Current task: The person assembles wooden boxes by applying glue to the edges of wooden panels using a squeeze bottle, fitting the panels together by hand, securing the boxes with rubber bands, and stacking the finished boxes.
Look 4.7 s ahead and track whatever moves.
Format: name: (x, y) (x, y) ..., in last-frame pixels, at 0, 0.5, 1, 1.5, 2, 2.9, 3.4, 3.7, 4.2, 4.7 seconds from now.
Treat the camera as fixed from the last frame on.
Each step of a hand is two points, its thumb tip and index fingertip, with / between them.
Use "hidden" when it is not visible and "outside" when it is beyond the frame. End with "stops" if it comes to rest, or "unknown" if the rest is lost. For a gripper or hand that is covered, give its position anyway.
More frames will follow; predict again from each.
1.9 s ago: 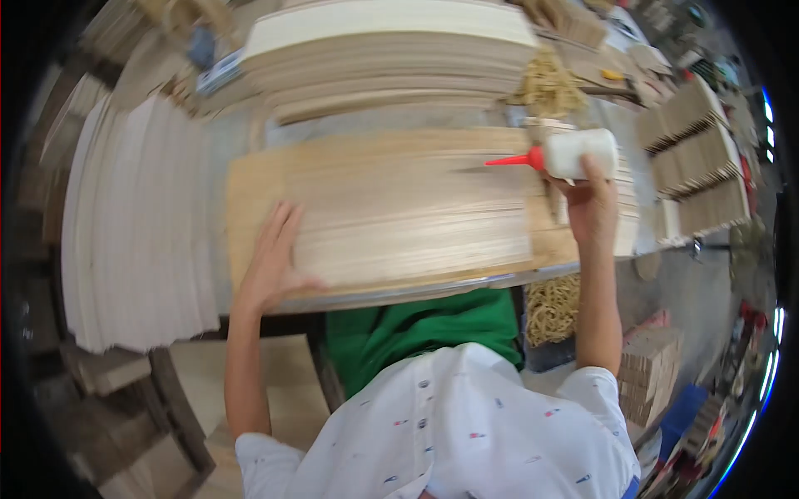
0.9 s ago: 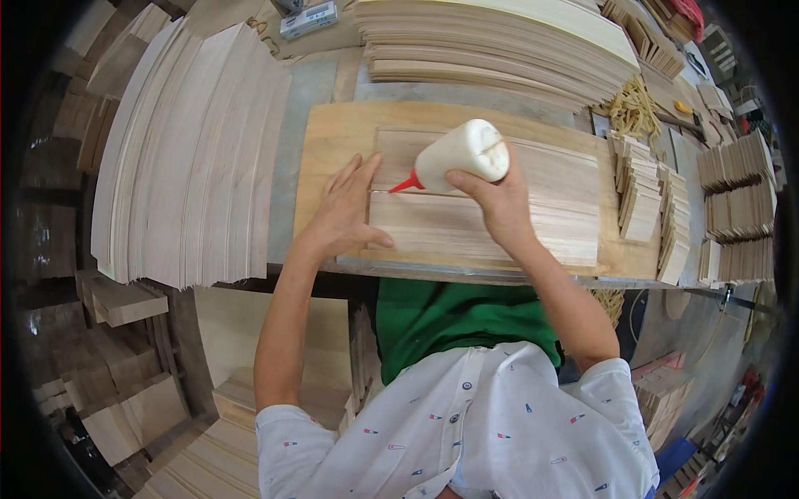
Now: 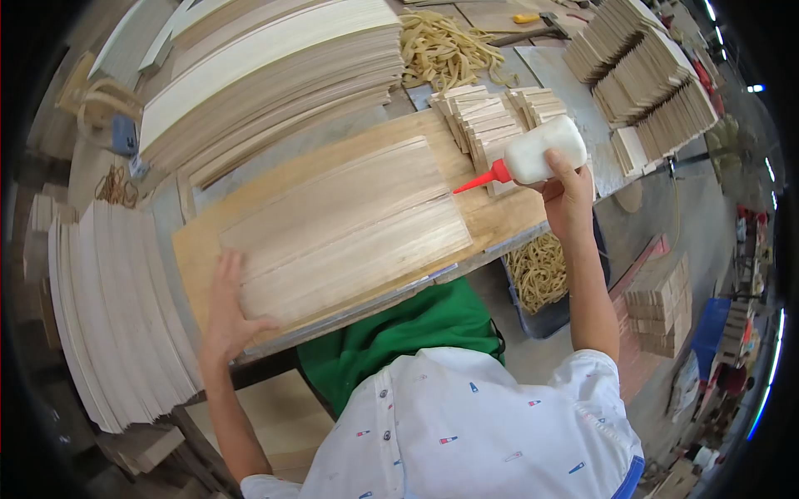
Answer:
white glue bottle with red nozzle: (539, 153) (507, 135) (501, 137) (518, 168) (537, 205) (556, 225) (194, 264) (190, 294) (187, 273) (177, 237)
left hand: (273, 327)/(234, 254) (324, 321)/(310, 242) unknown
right hand: (551, 152)/(544, 135) (507, 133)/(520, 127) (500, 134)/(518, 132) (524, 166)/(531, 160) (544, 205)/(549, 196) (574, 228)/(562, 211) (185, 271)/(185, 230) (190, 312)/(186, 277) (186, 290)/(180, 254) (176, 250)/(173, 220)

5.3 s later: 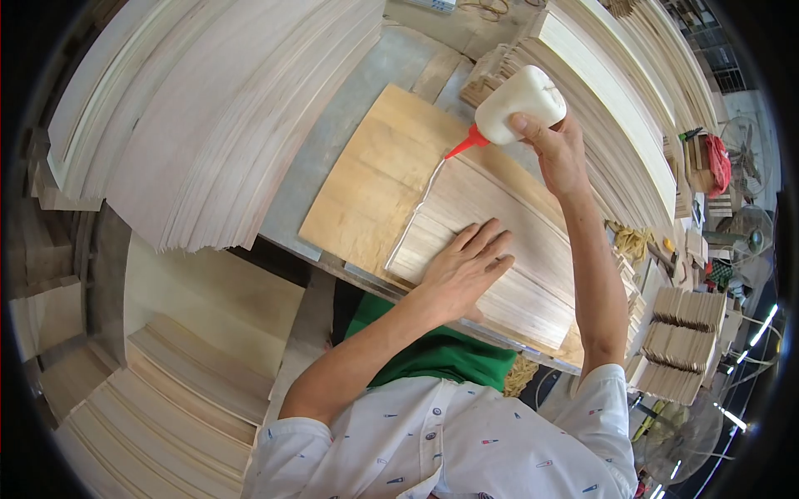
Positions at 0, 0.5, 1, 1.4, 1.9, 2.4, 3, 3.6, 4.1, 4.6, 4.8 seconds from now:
white glue bottle with red nozzle: (517, 109) (658, 236) (630, 259) (626, 250) (618, 253) stops
thin plywood bottom sheet: hidden hidden hidden (253, 8) (259, 10) (559, 256) (577, 302) (575, 302) (564, 296) stops
left hand: (475, 310)/(508, 257) (484, 321)/(521, 266) (461, 311)/(487, 244) (232, 121)/(191, 51) (215, 98)/(201, 60) (487, 240)/(504, 224) (525, 263)/(530, 253) (505, 247)/(516, 236) (477, 238)/(481, 227) stops
right hand: (515, 116)/(520, 88) (685, 239)/(671, 215) (619, 263)/(619, 258) (616, 248)/(617, 233) (597, 322)/(606, 299) (629, 328)/(647, 309) (601, 317)/(605, 310) stops

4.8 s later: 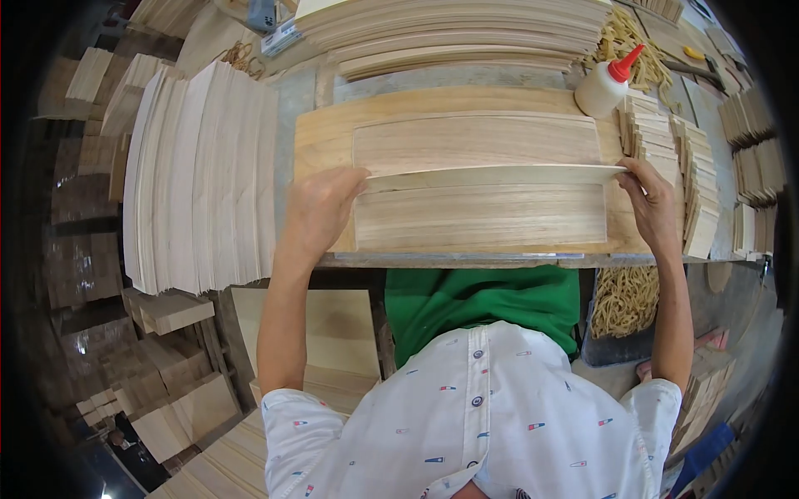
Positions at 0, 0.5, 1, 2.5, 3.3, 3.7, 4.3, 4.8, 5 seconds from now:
small square wooden end piece: hidden (672, 184) (658, 184) (616, 209) (626, 214) (623, 214) (623, 213) (628, 209) (628, 209)
small square wooden end piece: hidden hidden hidden (649, 169) (527, 198) (329, 230) (342, 220) stops
left hand: (363, 186)/(361, 175) (477, 177)/(488, 158) (479, 183)/(486, 168) (485, 207)/(495, 157) (506, 229)/(491, 199) (313, 242)/(303, 223) (333, 227)/(322, 201) (333, 177)/(298, 125) (417, 152)/(421, 98)
right hand: (623, 177)/(623, 163) (621, 185)/(622, 165) (655, 204)/(689, 191) (654, 180)/(683, 166) (650, 217)/(647, 199) (640, 201)/(638, 180) (636, 200)/(638, 178) (662, 198)/(662, 172) (670, 207)/(674, 180)

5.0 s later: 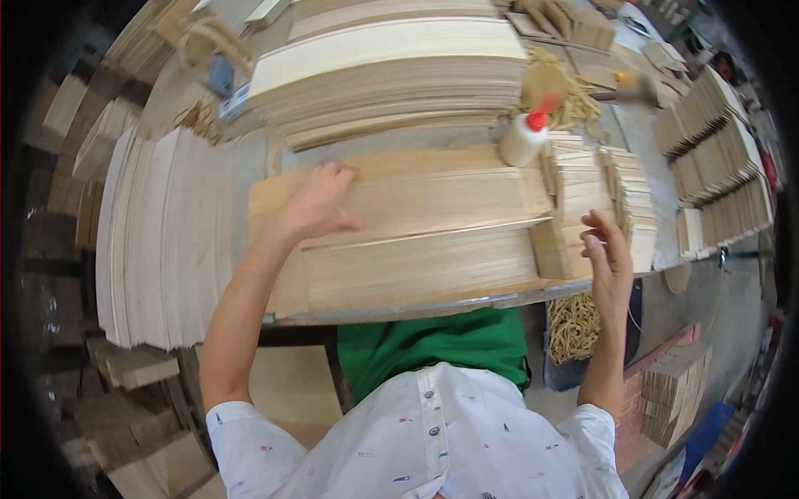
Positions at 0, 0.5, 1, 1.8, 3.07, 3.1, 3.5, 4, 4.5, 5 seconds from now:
long wooden side panel: (412, 203) (416, 202) (355, 137) (415, 290) (439, 262) (440, 262) (405, 271) (409, 265) (434, 267) (426, 258)
left hand: (353, 220)/(355, 171) (363, 208)/(358, 180) (293, 188)/(288, 143) (375, 353)/(392, 273) (389, 323)/(406, 245) (387, 326)/(401, 245) (285, 354)/(273, 263) (286, 334)/(284, 249) (292, 349)/(265, 259) (269, 287)/(273, 280)
right hand: (590, 238)/(593, 212) (613, 261)/(615, 242) (510, 317)/(511, 227) (541, 320)/(517, 249) (573, 292)/(570, 218) (573, 294)/(569, 217) (570, 292)/(549, 206) (566, 293)/(551, 209) (569, 295)/(579, 212) (562, 244)/(536, 247)

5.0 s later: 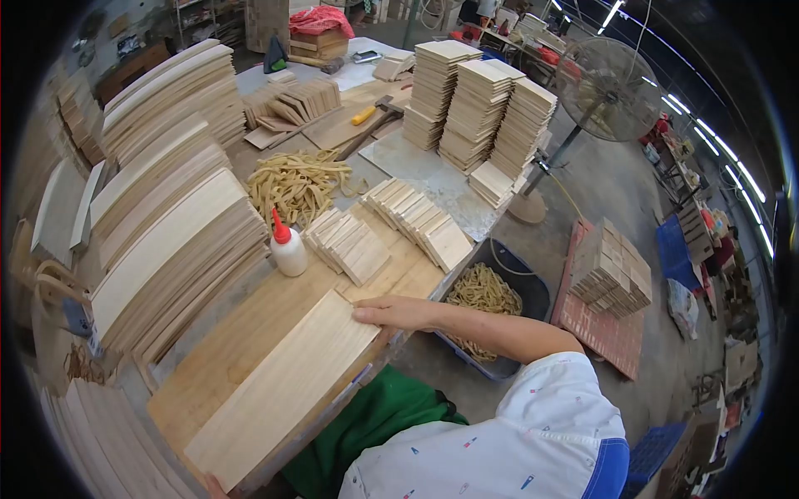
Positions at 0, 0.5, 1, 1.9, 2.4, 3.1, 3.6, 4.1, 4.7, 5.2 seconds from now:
long wooden side panel: (287, 387) (306, 406) (294, 398) (291, 402) (288, 402) (288, 402) (288, 402) (288, 402) (288, 402) (284, 406)
thin plywood bottom sheet: hidden hidden (259, 368) (255, 371) (219, 419) (219, 419) (219, 419) (219, 419) (219, 419) (233, 403)
tan rubber band: hidden hidden hidden hidden (298, 173) (285, 116) (260, 376) (251, 404) (235, 385) (224, 366)
left hand: (207, 475)/(210, 469) (231, 494)/(232, 484) (216, 490)/(188, 460) (240, 470)/(213, 447) outside/(186, 498) outside (274, 385)/(243, 347) (199, 478)/(173, 456) (184, 450)/(171, 428) (167, 430)/(174, 429)
right hand: (355, 310)/(349, 323) (375, 327)/(366, 329) (370, 325)/(334, 273) (368, 318)/(323, 272) (304, 189)/(299, 184) (278, 90)/(279, 94) (270, 388)/(265, 388) (344, 292)/(327, 266) (328, 283)/(320, 272) (316, 273)/(315, 278)

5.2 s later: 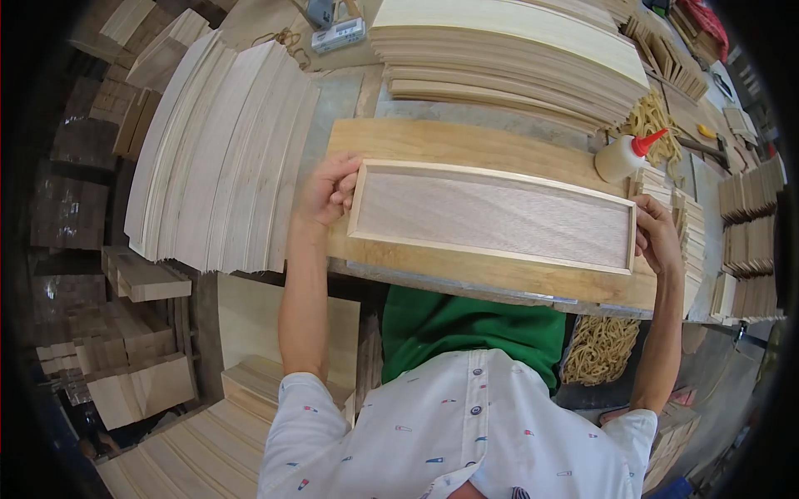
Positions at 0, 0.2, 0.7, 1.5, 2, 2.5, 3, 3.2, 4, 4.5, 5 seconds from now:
long wooden side panel: (502, 175) (502, 174) (505, 178) (510, 251) (504, 272) (497, 268) stops
long wooden side panel: (491, 253) (492, 252) (495, 255) (512, 188) (517, 202) (507, 194) stops
thin plywood bottom sheet: (496, 215) (496, 215) (504, 217) (507, 232) (509, 239) (497, 232) stops
small square wooden end piece: (632, 238) (632, 239) (633, 242) (645, 225) (626, 252) stops
small square wooden end piece: (357, 198) (358, 198) (354, 200) (363, 197) (375, 216) stops
tan rubber band: hidden hidden hidden hidden hidden (647, 140) (702, 99) (691, 89) (529, 282) (493, 211) (502, 179)
left hand: (355, 157)/(364, 164) (362, 169)/(362, 159) (354, 209)/(348, 169) (371, 248)/(353, 145) (375, 260)/(383, 171) (343, 272)/(301, 200) (312, 260)/(291, 214) (303, 250)/(288, 211) (345, 267)/(347, 234) (355, 209)/(353, 170) (356, 172)/(371, 169)
right hand: (635, 205)/(628, 206) (636, 206)/(628, 203) (641, 222)/(627, 218) (639, 283)/(653, 192) (631, 296)/(648, 220) (647, 140)/(647, 143) (713, 95)/(705, 92) (716, 93)/(714, 94) (662, 278)/(657, 260) (647, 234)/(644, 207) (640, 205)/(630, 213)

